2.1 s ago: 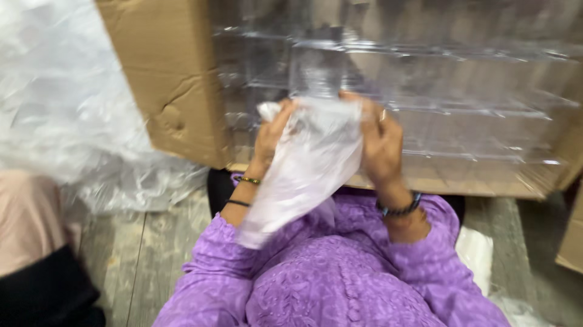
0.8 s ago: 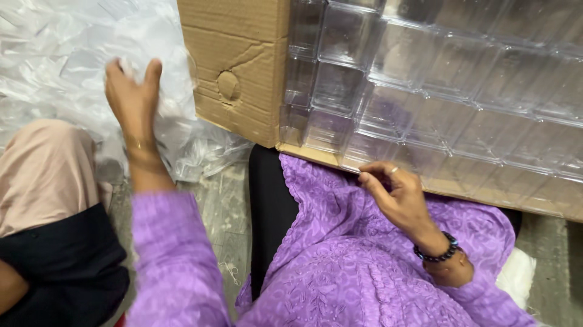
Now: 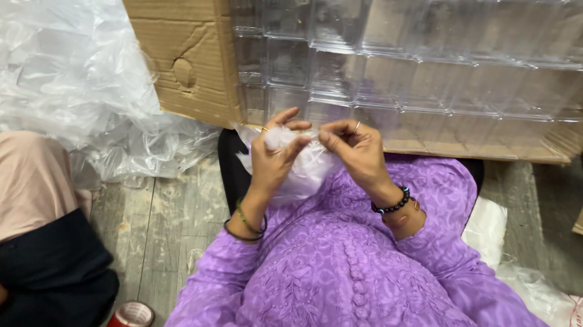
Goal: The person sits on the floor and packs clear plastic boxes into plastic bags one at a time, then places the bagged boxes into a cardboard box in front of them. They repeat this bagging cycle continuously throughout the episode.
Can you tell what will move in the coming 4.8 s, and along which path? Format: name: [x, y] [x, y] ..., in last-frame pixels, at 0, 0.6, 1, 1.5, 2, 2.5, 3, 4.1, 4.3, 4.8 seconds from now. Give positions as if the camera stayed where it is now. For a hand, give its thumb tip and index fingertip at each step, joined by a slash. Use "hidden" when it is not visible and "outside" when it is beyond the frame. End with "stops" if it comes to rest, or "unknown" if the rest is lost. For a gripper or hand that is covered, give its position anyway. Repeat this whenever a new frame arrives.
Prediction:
bunch of thin plastic bags: [299, 163] [301, 180] [250, 170] [292, 70] [239, 215] [243, 224] [258, 220] [120, 75] [259, 114] [252, 113]
thin clear plastic bag: hidden [313, 162] [294, 131] [321, 14] [240, 168] [243, 172] [256, 143] hidden hidden hidden
clear plastic box: hidden hidden hidden [330, 10] [250, 169] [252, 173] [260, 151] hidden hidden hidden
clear plastic box: hidden hidden hidden hidden [258, 214] hidden hidden [348, 189] [341, 187] [436, 197]
left hand: [300, 136]/[295, 116] [308, 139]/[311, 141] [261, 127]/[277, 134] [296, 18]/[306, 8] [233, 167]/[236, 161] [238, 177]/[238, 174] [258, 171]/[263, 162] [80, 20]/[72, 29] [288, 75]/[274, 77] [264, 70]/[254, 63]
right hand: [322, 139]/[322, 128] [334, 135]/[330, 141] [355, 126]/[351, 116] outside/[365, 5] [273, 154]/[266, 152] [276, 159]/[281, 156] [258, 162]/[258, 132] [344, 208]/[349, 173] [340, 194]/[341, 181] [419, 220]/[441, 188]

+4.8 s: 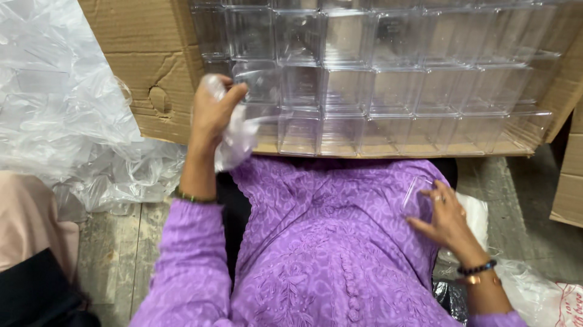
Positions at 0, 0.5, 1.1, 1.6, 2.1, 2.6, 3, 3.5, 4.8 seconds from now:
bunch of thin plastic bags: [232, 132] [282, 205] [285, 205] [283, 212] [285, 219] [288, 214] [289, 211] [268, 190] [292, 182]
clear plastic box: [419, 198] [311, 178] [302, 169] [303, 180] [302, 174] [291, 169] [289, 168] [300, 86] hidden
left hand: [240, 91]/[230, 85] [276, 183]/[283, 168] [292, 184]/[286, 137] [297, 174]/[298, 145] [303, 201]/[292, 140] [307, 188]/[292, 140] [295, 166]/[289, 141] [259, 137]/[271, 149] [293, 153]/[288, 147]
right hand: [406, 222]/[423, 188] [304, 195]/[322, 140] [310, 202]/[325, 145] [307, 213]/[313, 154] [324, 205]/[322, 153] [317, 197]/[313, 149] [313, 198]/[310, 160] [316, 112]/[297, 76] [321, 154]/[317, 151]

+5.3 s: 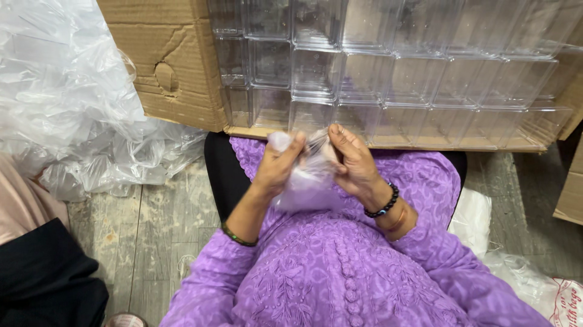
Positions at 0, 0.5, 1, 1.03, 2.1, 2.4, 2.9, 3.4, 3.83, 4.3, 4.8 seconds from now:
bunch of thin plastic bags: [301, 174] [285, 122] [285, 126] [283, 131] [222, 212] [135, 112] [260, 136] [296, 163] [269, 206] [278, 167] [252, 213]
thin clear plastic bag: [314, 168] [309, 98] [312, 102] [308, 107] [202, 123] [89, 64] hidden hidden hidden hidden hidden
clear plastic box: [315, 74] [309, 71] [313, 76] [307, 80] [200, 120] [86, 64] hidden hidden hidden hidden hidden
thin clear plastic bag: hidden hidden hidden hidden hidden hidden hidden [311, 151] [298, 190] [288, 137] [248, 183]
clear plastic box: hidden hidden hidden hidden hidden hidden hidden [310, 117] [310, 117] [309, 112] [262, 170]
left hand: [298, 141]/[303, 152] [282, 65]/[286, 60] [282, 67]/[290, 65] [272, 74]/[280, 71] [176, 142]/[184, 132] [85, 38]/[98, 65] [256, 123]/[252, 100] [300, 136]/[293, 132] [275, 163]/[282, 172] [288, 97]/[291, 98] [236, 156]/[248, 150]
right hand: [336, 132]/[332, 142] [333, 60]/[340, 48] [345, 62]/[343, 66] [338, 72]/[337, 72] [259, 172]/[257, 161] [296, 168]/[293, 160] [276, 139]/[272, 112] [326, 131]/[323, 136] [331, 154]/[328, 158] [335, 113]/[334, 102] [287, 162]/[287, 165]

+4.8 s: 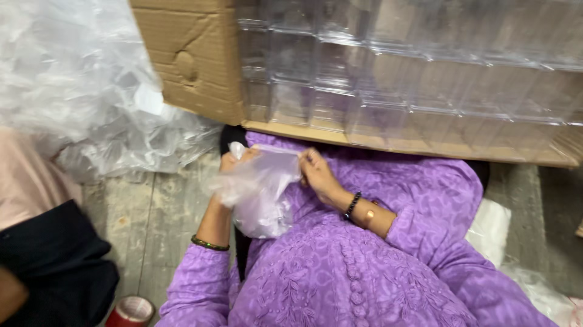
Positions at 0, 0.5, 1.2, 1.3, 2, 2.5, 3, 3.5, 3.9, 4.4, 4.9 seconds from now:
bunch of thin plastic bags: [262, 207] [253, 227] [248, 110] [284, 128] [325, 171] [339, 83] [342, 96] [323, 137] [208, 126] [176, 67] [313, 137]
thin clear plastic bag: [260, 177] [281, 156] hidden hidden hidden hidden hidden hidden hidden hidden hidden
thin clear plastic bag: hidden hidden hidden hidden [340, 159] [365, 66] [373, 69] [354, 104] [136, 32] hidden hidden
clear plastic box: hidden hidden hidden hidden hidden [384, 16] [393, 31] [370, 74] [144, 36] hidden hidden
left hand: [250, 149]/[261, 144] [254, 152]/[262, 141] [221, 83]/[230, 75] [265, 103]/[267, 84] [335, 122]/[337, 138] [350, 2]/outside [357, 9]/[367, 7] [351, 88]/[354, 61] [123, 53]/[144, 40] [143, 24]/[155, 37] [316, 106]/[315, 95]
right hand: [300, 158]/[300, 161] [266, 160]/[268, 158] [309, 124]/[311, 110] [304, 127]/[301, 100] [372, 122]/[363, 135] [424, 12]/outside [441, 9]/[438, 17] [412, 44]/[412, 38] [346, 97]/[347, 93] [357, 103]/[357, 99] [352, 114]/[351, 101]

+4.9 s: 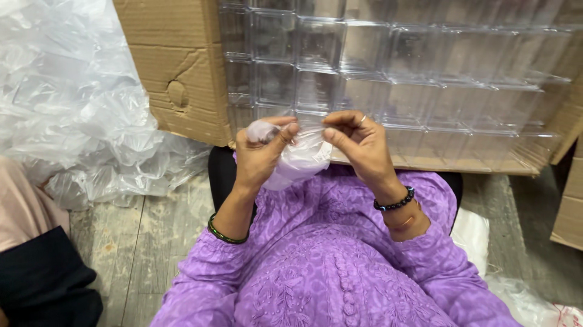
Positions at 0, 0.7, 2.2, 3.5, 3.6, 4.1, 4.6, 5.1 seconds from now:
bunch of thin plastic bags: [296, 154] [285, 200] [245, 189] [215, 196] [174, 144] [187, 125] [291, 172] [253, 188]
thin clear plastic bag: [310, 141] [315, 194] [255, 168] [201, 131] [120, 88] hidden hidden hidden
clear plastic box: hidden hidden [263, 151] [206, 130] [125, 88] hidden hidden hidden
left hand: [297, 126]/[296, 117] [283, 150]/[287, 168] [238, 140]/[241, 134] [178, 133]/[185, 130] [99, 80]/[108, 90] [189, 88]/[181, 103] [307, 133]/[310, 127] [245, 149]/[247, 149]
right hand: [330, 133]/[329, 121] [360, 159]/[357, 156] [297, 142]/[296, 139] [258, 171]/[260, 141] [284, 161]/[290, 129] [344, 106]/[344, 98] [314, 152]/[320, 127] [316, 123]/[312, 88]

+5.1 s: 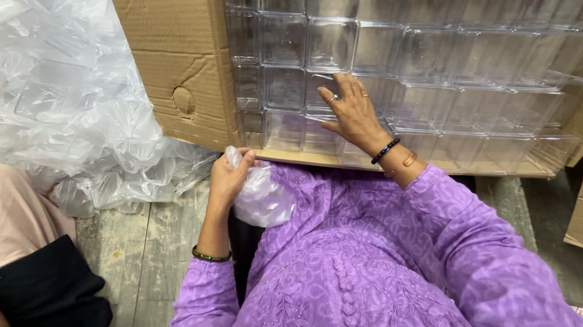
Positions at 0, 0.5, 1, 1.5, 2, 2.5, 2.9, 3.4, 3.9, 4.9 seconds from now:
bunch of thin plastic bags: [261, 193] [275, 192] [295, 167] [314, 177] [321, 190] [300, 219] [329, 192] [317, 203] [232, 190] [307, 166]
thin clear plastic bag: hidden hidden hidden [330, 167] [335, 180] [328, 211] [343, 182] [315, 185] [201, 107] hidden
clear plastic box: hidden hidden hidden [369, 144] [369, 144] [369, 144] [363, 152] [345, 172] [204, 108] hidden
left hand: [252, 153]/[253, 152] [270, 147]/[273, 146] [310, 147]/[302, 123] [320, 153]/[310, 157] [327, 160]/[326, 162] [314, 182]/[317, 180] [331, 140]/[336, 131] [327, 170]/[338, 165] [179, 124]/[195, 121] [316, 155]/[313, 139]
right hand: [323, 125]/[320, 90] [325, 117]/[318, 88] [323, 163]/[321, 154] [351, 153]/[347, 148] [355, 161]/[350, 158] [371, 189]/[367, 181] [385, 140]/[384, 143] [367, 158]/[363, 163] [332, 160]/[333, 159] [341, 151]/[342, 144]

